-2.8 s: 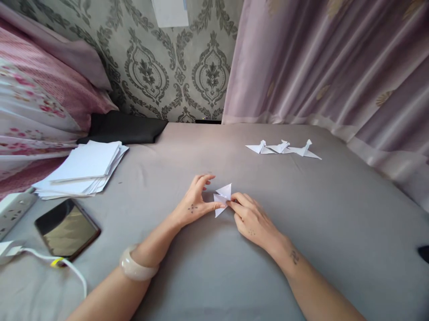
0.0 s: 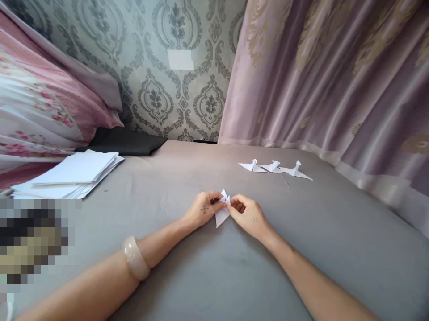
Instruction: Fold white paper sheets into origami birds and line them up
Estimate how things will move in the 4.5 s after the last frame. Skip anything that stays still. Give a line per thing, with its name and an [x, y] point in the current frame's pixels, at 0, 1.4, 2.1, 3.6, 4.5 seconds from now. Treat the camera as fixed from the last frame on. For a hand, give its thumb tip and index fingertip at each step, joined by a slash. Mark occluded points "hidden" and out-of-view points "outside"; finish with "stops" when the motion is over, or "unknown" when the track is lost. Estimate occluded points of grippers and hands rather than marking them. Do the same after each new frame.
left hand: [225, 204]/[226, 206] [230, 205]/[230, 209] [232, 205]/[235, 207] [229, 203]/[228, 209] [228, 203]/[228, 204]

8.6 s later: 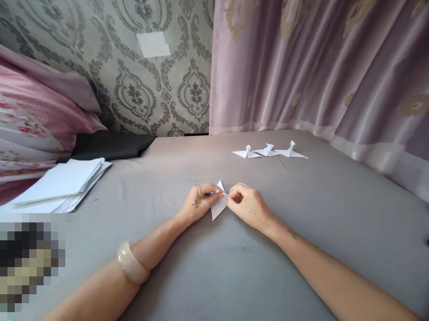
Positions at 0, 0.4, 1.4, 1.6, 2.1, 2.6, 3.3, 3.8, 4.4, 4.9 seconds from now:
left hand: [224, 194]/[224, 197] [225, 196]/[226, 198] [219, 194]/[219, 191] [209, 194]/[214, 190] [215, 193]/[216, 192] [216, 196]/[220, 187] [220, 190]/[221, 192] [222, 193]/[224, 192] [224, 193]/[229, 194] [223, 192]/[227, 194]
right hand: [232, 198]/[233, 203] [230, 197]/[231, 195] [219, 204]/[221, 199] [225, 197]/[227, 201] [226, 198]/[223, 202] [226, 199]/[223, 202] [227, 196]/[223, 195] [226, 194]/[223, 195] [222, 187]/[225, 197] [224, 189]/[224, 194]

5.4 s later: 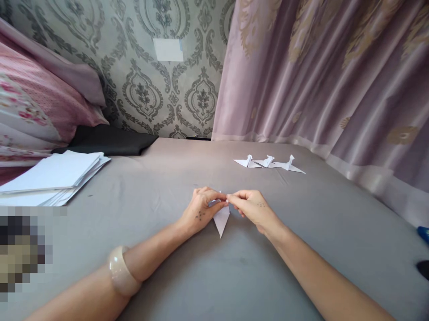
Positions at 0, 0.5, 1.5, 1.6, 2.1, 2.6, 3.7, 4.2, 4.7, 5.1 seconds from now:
white origami bird: [221, 215] [220, 213] [220, 214] [220, 214] [218, 213] [217, 213] [219, 212] [220, 204] [224, 200] [221, 199]
left hand: [227, 203]/[229, 203] [226, 202]/[230, 202] [226, 201]/[228, 200] [225, 198]/[227, 199] [224, 198]/[226, 199] [223, 197]/[224, 199] [224, 196]/[224, 199] [224, 199]/[224, 187] [216, 200]/[222, 202] [212, 199]/[222, 197]
right hand: [228, 197]/[231, 206] [227, 199]/[231, 203] [227, 199]/[232, 203] [227, 197]/[228, 200] [230, 197]/[223, 199] [229, 199]/[223, 200] [230, 198]/[226, 200] [227, 201]/[226, 205] [229, 212]/[224, 211] [227, 210]/[219, 208]

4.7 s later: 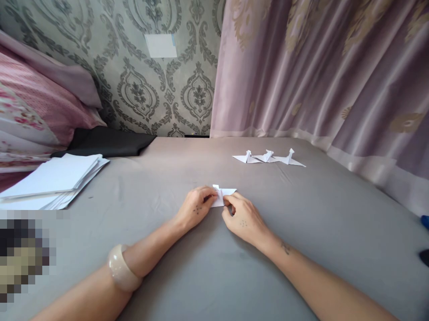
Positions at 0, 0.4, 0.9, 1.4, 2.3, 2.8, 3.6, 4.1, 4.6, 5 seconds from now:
white origami bird: [222, 196] [220, 196] [217, 195] [212, 175] [223, 158] stops
white square paper sheet: [55, 175] [55, 175] [55, 175] [55, 175] [55, 175] [55, 175] [55, 175] [55, 175] [70, 169] [74, 157]
left hand: [215, 197]/[221, 199] [211, 196]/[221, 194] [207, 192]/[218, 180] [203, 188]/[206, 180] [201, 188]/[206, 183] [226, 173]/[225, 166] [225, 162]/[221, 160] [36, 175]/[33, 172] [65, 175]/[61, 171] unknown
right hand: [229, 208]/[223, 207] [226, 206]/[219, 205] [222, 204]/[219, 206] [220, 180]/[219, 183] [227, 178]/[227, 173] [224, 203]/[220, 194] [226, 203]/[221, 194] [224, 200]/[222, 192] stops

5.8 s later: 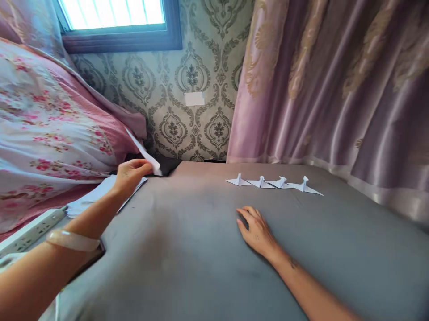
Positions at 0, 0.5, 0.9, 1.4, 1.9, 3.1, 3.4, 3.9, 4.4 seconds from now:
white square paper sheet: [145, 154] [232, 223] [230, 223] [230, 212] [227, 219] stops
left hand: [151, 168]/[153, 167] [225, 214]/[230, 215] [221, 218]/[221, 214] [212, 212]/[215, 211] [214, 227]/[215, 229] [213, 218]/[208, 227] [213, 216]/[208, 228] [213, 218]/[207, 229] [212, 219]/[207, 228]
right hand: [239, 219]/[235, 211] [246, 216]/[243, 218] [244, 217]/[243, 221] [250, 216]/[247, 215] [246, 232]/[243, 236] [245, 224]/[252, 236] [245, 222]/[252, 235] [245, 224]/[253, 233] [246, 225]/[238, 226]

